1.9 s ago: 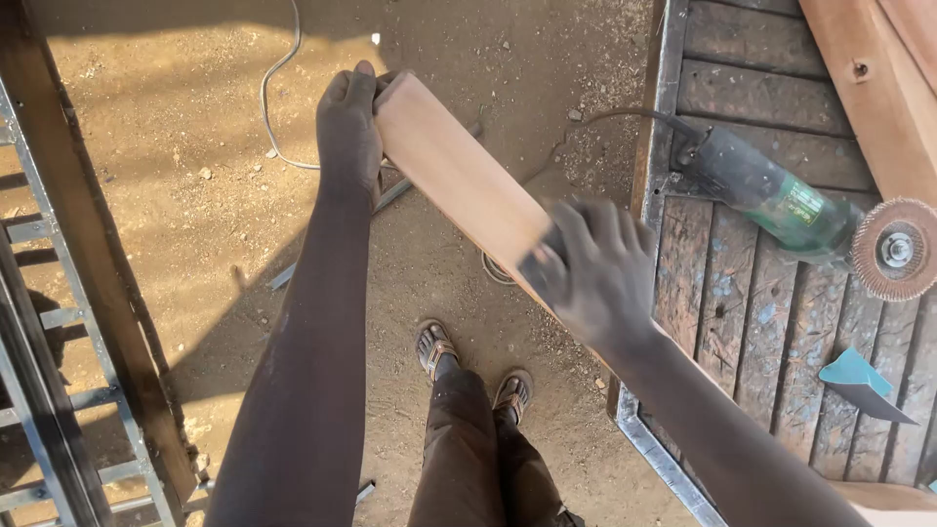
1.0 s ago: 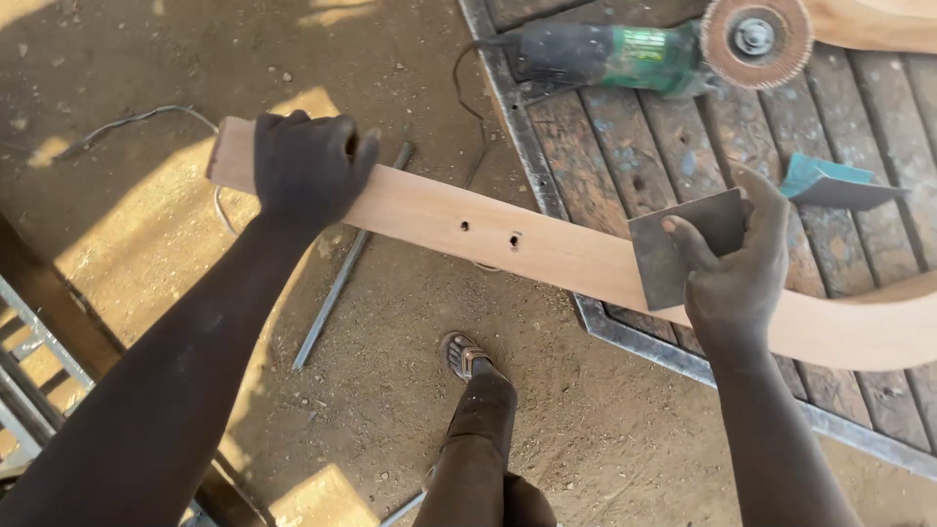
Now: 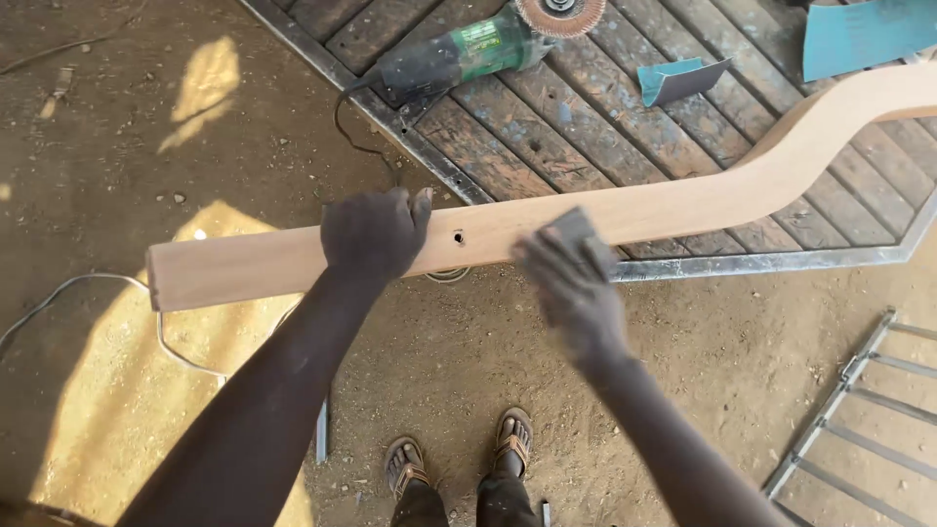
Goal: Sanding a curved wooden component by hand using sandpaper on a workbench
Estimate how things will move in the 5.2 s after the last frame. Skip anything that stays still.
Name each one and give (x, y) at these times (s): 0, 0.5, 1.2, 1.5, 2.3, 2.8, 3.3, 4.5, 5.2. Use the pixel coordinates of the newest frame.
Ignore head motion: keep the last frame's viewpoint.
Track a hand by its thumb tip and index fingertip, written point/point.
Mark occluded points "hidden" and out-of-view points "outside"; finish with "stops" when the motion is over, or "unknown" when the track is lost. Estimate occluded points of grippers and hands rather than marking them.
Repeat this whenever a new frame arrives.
long curved wooden piece: (622, 214) (591, 214) (585, 221) (566, 227) (582, 214) (597, 215) (578, 218) (585, 219) (576, 223)
folded dark sandpaper with teal backing: (575, 242) (655, 247) (645, 252) (621, 243) (560, 262) (564, 252) (482, 236) (670, 204) (676, 209)
left hand: (424, 194)/(398, 219) (418, 188)/(393, 215) (413, 188)/(394, 219) (411, 190)/(396, 220) (414, 189)/(399, 212) (409, 190)/(393, 213) (411, 188)/(394, 206) (403, 189)/(391, 208) (225, 188)/(212, 217)
right hand: (541, 289)/(517, 260) (605, 253)/(607, 220) (602, 250)/(601, 216) (560, 261)/(560, 230) (511, 286)/(495, 248) (529, 282)/(507, 257) (444, 267)/(418, 237) (639, 201)/(659, 173) (634, 202)/(659, 177)

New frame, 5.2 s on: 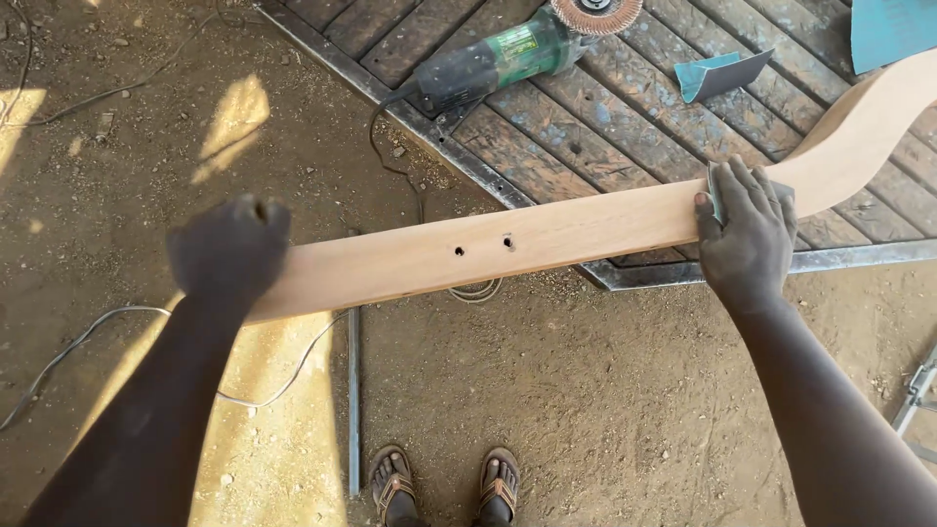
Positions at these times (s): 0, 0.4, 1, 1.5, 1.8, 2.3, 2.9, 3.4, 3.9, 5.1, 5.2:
long curved wooden piece: (637, 218) (586, 217) (539, 222) (500, 222) (479, 231) (516, 231) (519, 227) (519, 228) (600, 218) (774, 185) (770, 192)
folded dark sandpaper with teal backing: (744, 199) (321, 288) (256, 334) (322, 289) (552, 252) (384, 274) (423, 258) (325, 308) (375, 303) (933, 139) (936, 142)
left hand: (272, 201)/(257, 232) (246, 190)/(269, 244) (211, 188)/(250, 256) (136, 188)/(228, 250) (141, 192)/(221, 247) (185, 233)/(221, 255) (194, 237)/(225, 252) (155, 231)/(216, 246) (224, 229)/(226, 253) (738, 136)/(703, 152) (749, 134)/(717, 131)
right hand: (695, 194)/(720, 167) (250, 317)/(258, 269) (172, 369)/(182, 323) (271, 309)/(264, 257) (519, 245)/(526, 215) (350, 296)/(344, 261) (380, 266)/(387, 234) (268, 345)/(271, 316) (306, 340)/(307, 310) (888, 138)/(901, 111) (905, 126)/(909, 110)

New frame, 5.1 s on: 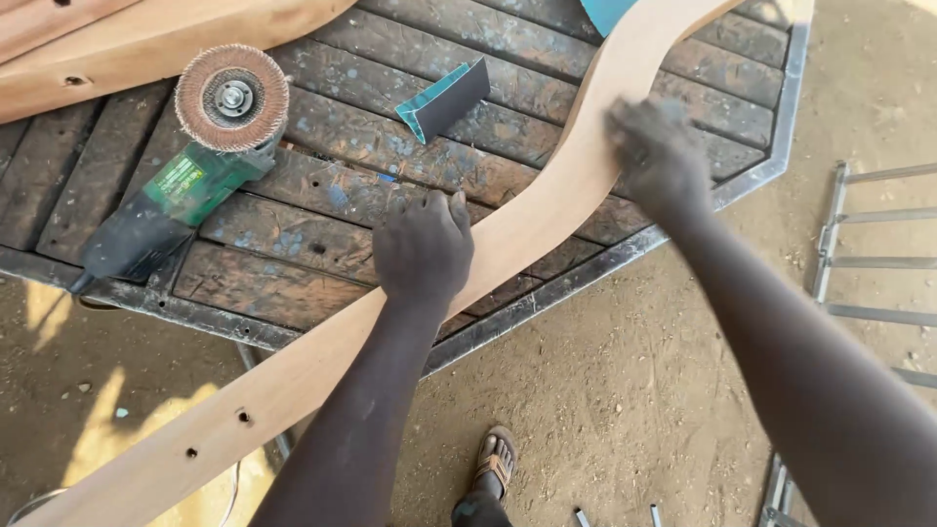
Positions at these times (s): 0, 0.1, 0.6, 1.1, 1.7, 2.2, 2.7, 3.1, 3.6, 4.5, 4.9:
long curved wooden piece: (520, 234) (527, 235) (518, 240) (592, 159) (559, 208) (524, 237) (531, 211) (557, 166) (543, 158) (450, 218) (400, 267)
folded dark sandpaper with teal backing: (651, 135) (668, 124) (606, 226) (590, 197) (640, 265) (549, 451) (522, 440) (566, 398) (470, 212) (520, 183) (427, 252)
left hand: (460, 201)/(442, 221) (477, 189)/(456, 185) (474, 191)/(458, 222) (476, 192)/(459, 224) (488, 185)/(459, 220) (299, 440)/(242, 368) (289, 462)/(236, 436) (361, 381)/(328, 349) (322, 360)/(277, 364) (273, 463)/(212, 435) (268, 465)/(209, 431)
right hand: (615, 143)/(612, 115) (633, 118)/(636, 94) (546, 258)/(542, 231) (543, 253)/(534, 222) (684, 261)/(654, 255) (579, 426)/(554, 435) (558, 414)/(533, 408) (600, 385)/(587, 368) (416, 269)/(410, 211) (494, 193)/(476, 177) (405, 268)/(380, 253)

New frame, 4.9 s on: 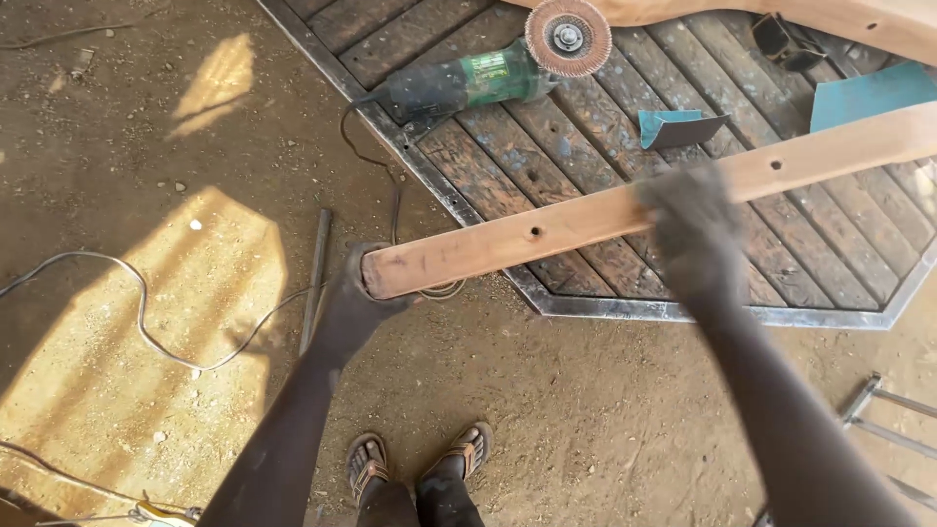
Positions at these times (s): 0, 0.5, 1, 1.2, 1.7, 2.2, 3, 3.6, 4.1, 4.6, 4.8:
long curved wooden piece: (630, 211) (641, 204) (613, 209) (592, 217) (589, 220) (588, 215) (621, 204) (645, 188) (709, 180) (745, 177) (762, 175)
folded dark sandpaper with teal backing: (685, 205) (571, 227) (528, 243) (500, 260) (459, 267) (408, 255) (600, 245) (573, 213) (785, 188) (815, 170) (677, 216)
left hand: (424, 303)/(392, 253) (416, 304)/(389, 261) (405, 302)/(386, 254) (414, 305)/(390, 251) (414, 309)/(391, 251) (392, 291)/(386, 258) (413, 302)/(391, 251) (404, 298)/(388, 255) (421, 300)/(396, 254) (527, 299)/(505, 211) (610, 227)/(595, 198)
right hand: (655, 209)/(640, 189) (546, 240)/(522, 243) (492, 271)/(481, 246) (464, 272)/(464, 239) (417, 290)/(414, 254) (356, 286)/(354, 248) (559, 250)/(572, 221) (549, 203)/(533, 205) (757, 177)/(750, 159) (778, 156)/(775, 142) (618, 245)/(622, 210)

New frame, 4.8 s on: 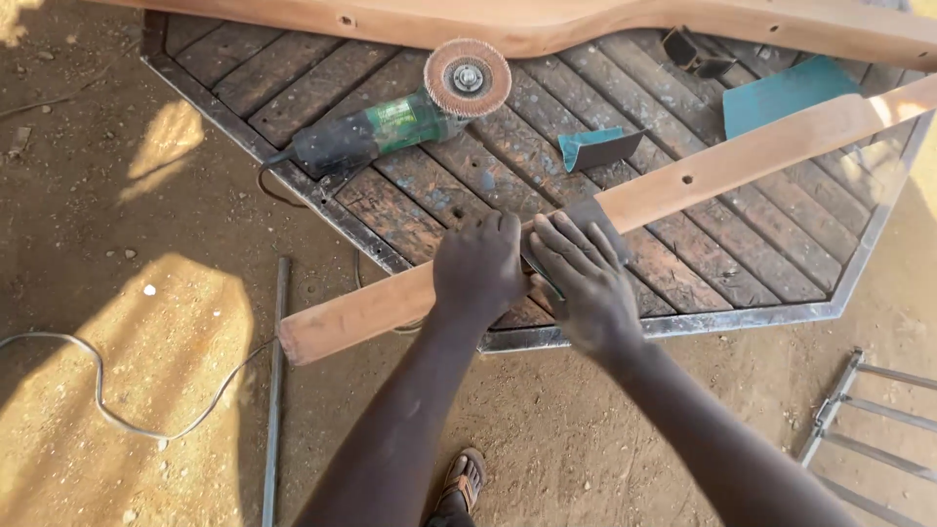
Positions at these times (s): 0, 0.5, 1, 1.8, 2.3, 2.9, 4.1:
long curved wooden piece: (659, 192) (735, 152) (656, 191) (704, 168) (688, 176) (688, 173) (679, 179)
folded dark sandpaper with teal backing: (581, 242) (666, 189) (718, 171) (653, 217) (591, 248) (643, 231) (605, 227)
left hand: (525, 257)/(506, 230) (536, 270)/(505, 234) (538, 273)/(502, 234) (537, 273)/(497, 233) (544, 274)/(499, 234) (540, 271)/(501, 234) (532, 273)/(494, 238)
right hand: (530, 277)/(528, 242) (623, 206)/(616, 181) (670, 166)/(682, 137) (610, 222)/(607, 199) (546, 274)/(550, 253) (587, 240)/(593, 222) (577, 286)/(567, 229)

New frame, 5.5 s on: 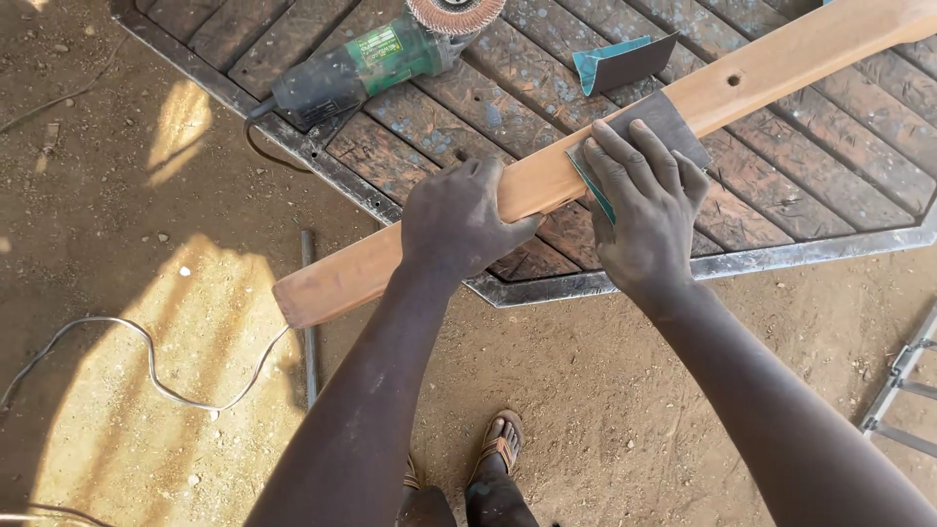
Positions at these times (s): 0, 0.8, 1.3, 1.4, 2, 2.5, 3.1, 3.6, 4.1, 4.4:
long curved wooden piece: (703, 97) (652, 126) (662, 115) (715, 82) (736, 71) (733, 71) (641, 132) (661, 121) (714, 85) (715, 94)
folded dark sandpaper with teal backing: (644, 151) (713, 115) (735, 89) (642, 139) (623, 154) (618, 144) (687, 79) (749, 54) outside (574, 141)
left hand: (541, 224)/(494, 186) (538, 226)/(494, 193) (543, 227)/(493, 193) (540, 223)/(495, 192) (545, 219)/(499, 185) (537, 184)/(490, 181) (494, 139)/(467, 164) (524, 166)/(499, 262) (575, 195)/(544, 164) (553, 206)/(538, 161)
right hand: (588, 192)/(585, 145) (654, 144)/(641, 121) (673, 98)/(676, 63) (592, 186)/(574, 156) (602, 229)/(575, 151) (631, 211)/(581, 155) (693, 60)/(662, 33) (727, 73)/outside (848, 29)/outside (561, 169)/(523, 135)

